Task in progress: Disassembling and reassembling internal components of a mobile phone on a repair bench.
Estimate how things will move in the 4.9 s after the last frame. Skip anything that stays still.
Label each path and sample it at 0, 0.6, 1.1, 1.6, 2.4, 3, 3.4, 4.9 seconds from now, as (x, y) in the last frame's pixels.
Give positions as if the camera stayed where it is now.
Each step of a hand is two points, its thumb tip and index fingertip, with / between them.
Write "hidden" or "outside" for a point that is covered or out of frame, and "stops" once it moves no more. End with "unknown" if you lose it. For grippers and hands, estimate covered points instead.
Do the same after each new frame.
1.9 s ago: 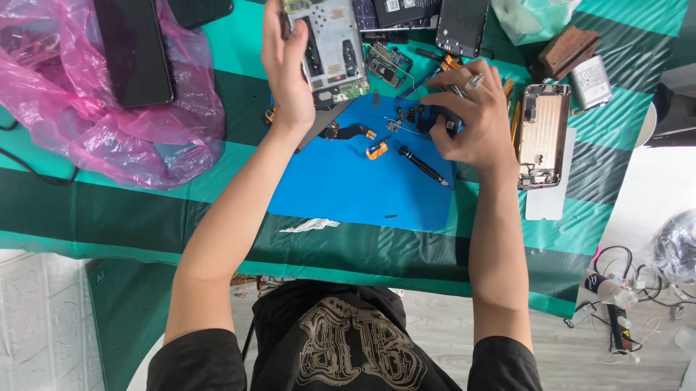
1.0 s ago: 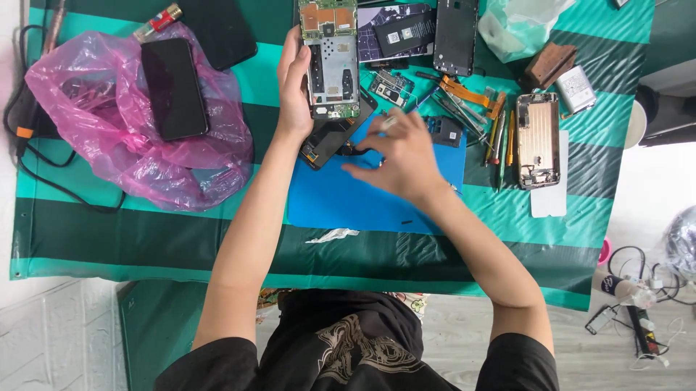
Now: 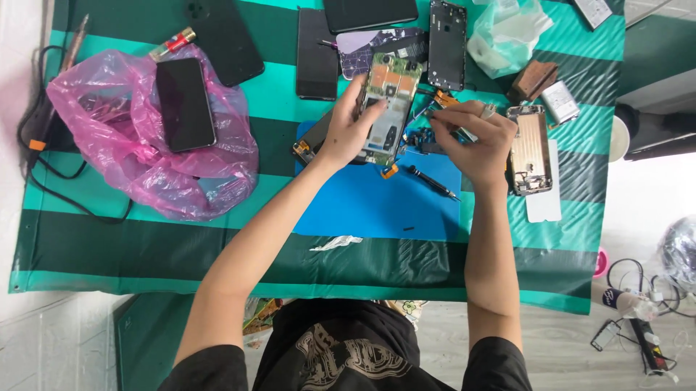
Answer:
phone chassis with green circuit board: (386, 109) (397, 126) (397, 128) stops
small round black phone component: (430, 113) (408, 114) (406, 123) (403, 122) (402, 121) (401, 120) (401, 120) (397, 126)
left hand: (383, 101)/(372, 68) (403, 124)/(404, 100) (402, 128)/(403, 110) (394, 128)/(401, 111) (393, 122)/(400, 110) (399, 117)/(402, 110) (396, 118)/(400, 108) (393, 122)/(395, 114)
right hand: (431, 119)/(434, 118) (412, 123)/(416, 108) (406, 127)/(411, 116) (405, 128)/(406, 121) (405, 126)/(405, 119) (404, 124)/(408, 117) (406, 123)/(411, 118) (403, 128)/(432, 92)

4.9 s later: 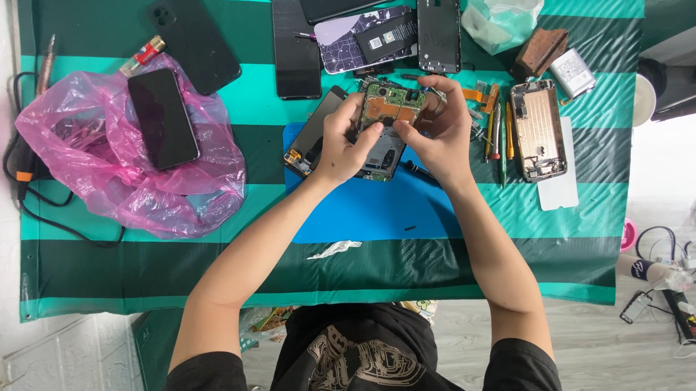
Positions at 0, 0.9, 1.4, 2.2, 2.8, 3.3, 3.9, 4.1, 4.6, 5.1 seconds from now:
phone chassis with green circuit board: (387, 128) (379, 117) (381, 103) (385, 104) (385, 104) (391, 110) (387, 122) stops
small round black phone component: (388, 122) (378, 102) hidden hidden hidden hidden hidden hidden hidden hidden
left hand: (382, 118)/(383, 109) (361, 103)/(369, 95) (363, 97)/(363, 68) (365, 112)/(363, 83) (366, 113)/(359, 76) (376, 138)/(370, 96) (378, 151)/(386, 121) (376, 146)/(385, 120) (376, 150)/(386, 124) (374, 144)/(388, 119)
right hand: (395, 122)/(424, 80) (378, 125)/(398, 90) (369, 140)/(377, 88) (373, 132)/(379, 92) (370, 131)/(379, 92) (380, 135)/(388, 107) (376, 144)/(386, 119) (375, 145)/(385, 125) (374, 144)/(389, 126) (375, 141)/(381, 121)

